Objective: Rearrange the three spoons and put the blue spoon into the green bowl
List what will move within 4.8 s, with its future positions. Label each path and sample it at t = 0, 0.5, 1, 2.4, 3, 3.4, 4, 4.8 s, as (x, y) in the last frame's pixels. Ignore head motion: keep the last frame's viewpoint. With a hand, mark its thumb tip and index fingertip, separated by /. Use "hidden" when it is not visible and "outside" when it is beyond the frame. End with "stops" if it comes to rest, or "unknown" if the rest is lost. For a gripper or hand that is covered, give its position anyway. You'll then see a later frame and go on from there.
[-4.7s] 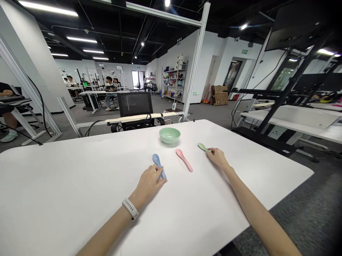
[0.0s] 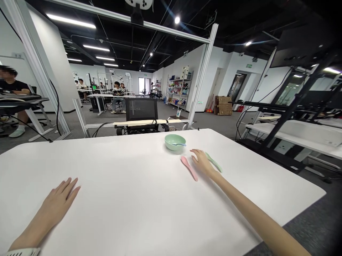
blue spoon: (179, 145) (179, 145) (178, 145) (165, 168) (175, 170) stops
pink spoon: (189, 168) (189, 168) (189, 168) (188, 161) (192, 155) (192, 156) (206, 160) (207, 159)
green spoon: (214, 162) (214, 162) (214, 162) (214, 162) (191, 160) (189, 165) (194, 167) (191, 168)
right hand: (194, 156)/(189, 152) (193, 151)/(190, 150) (181, 143)/(181, 146) (193, 162)/(193, 166) (193, 162)/(195, 165) (190, 164)/(195, 166) (211, 163)/(211, 163) (210, 162)/(210, 163)

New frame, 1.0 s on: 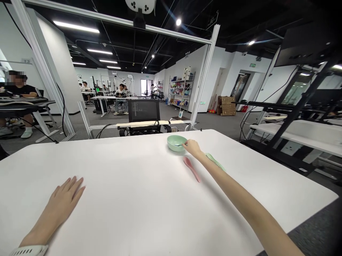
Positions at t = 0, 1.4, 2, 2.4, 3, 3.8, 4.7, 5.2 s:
blue spoon: (180, 146) (168, 169) (178, 170) stops
pink spoon: (192, 169) (191, 162) (195, 156) (195, 157) (210, 161) stops
green spoon: (216, 162) (216, 162) (193, 161) (192, 166) (197, 168) (194, 169) stops
left hand: (80, 189)/(83, 180) (171, 176)/(173, 172) (201, 177)/(196, 164) (202, 178)/(194, 163) (207, 178)/(198, 166) (205, 181)/(197, 165) stops
right hand: (183, 144)/(184, 147) (196, 163)/(196, 167) (196, 163)/(198, 167) (193, 165)/(198, 167) (215, 164)/(215, 164) stops

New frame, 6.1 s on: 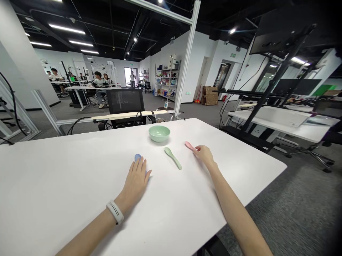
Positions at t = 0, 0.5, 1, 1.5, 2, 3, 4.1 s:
left hand: (150, 171)/(148, 160) (148, 176)/(148, 164) (148, 175)/(147, 164) (148, 176)/(147, 165) (148, 176)/(147, 164) (82, 177)/(79, 167) unknown
right hand: (194, 151)/(195, 149) (194, 152)/(194, 153) (194, 152)/(194, 153) (195, 153)/(194, 152) (194, 152)/(194, 150) (176, 152)/(173, 147) (176, 152)/(173, 149)

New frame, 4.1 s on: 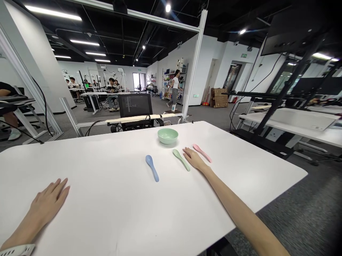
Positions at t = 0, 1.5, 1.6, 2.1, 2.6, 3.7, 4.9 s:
blue spoon: (152, 168) (168, 132) (170, 132) (169, 137) (172, 138) (171, 138) (152, 168)
right hand: (184, 153)/(181, 151) (171, 135)/(169, 130) (172, 133)/(171, 129) (170, 134)/(170, 131) (184, 153)/(180, 150) (172, 137)/(176, 140) (179, 158)/(181, 157)

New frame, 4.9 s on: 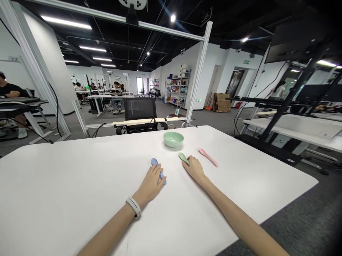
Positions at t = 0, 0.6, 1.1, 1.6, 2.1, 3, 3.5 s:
blue spoon: (158, 170) (159, 169) (159, 174) (160, 166) (185, 160) stops
green spoon: (185, 159) (182, 157) (162, 170) (156, 172) (162, 169) stops
left hand: (165, 177)/(164, 170) (166, 176)/(163, 163) (159, 164)/(162, 161) (158, 167)/(155, 166) (163, 167)/(164, 166) (166, 179)/(164, 166) (167, 179)/(164, 166)
right hand: (184, 161)/(187, 160) (182, 159)/(184, 160) (159, 171)/(162, 169) (162, 171)/(159, 163) (187, 166)/(184, 157) (186, 164)/(184, 160) (186, 163)/(183, 161)

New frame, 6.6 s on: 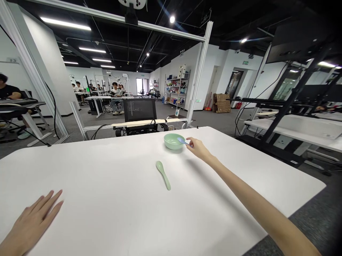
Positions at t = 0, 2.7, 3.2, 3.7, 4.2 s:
blue spoon: (184, 142) (182, 141) (189, 164) (191, 167) (191, 167)
right hand: (187, 145)/(186, 141) (183, 143)/(182, 142) (191, 166)/(189, 167) (209, 161)/(207, 167) (159, 174)/(163, 184)

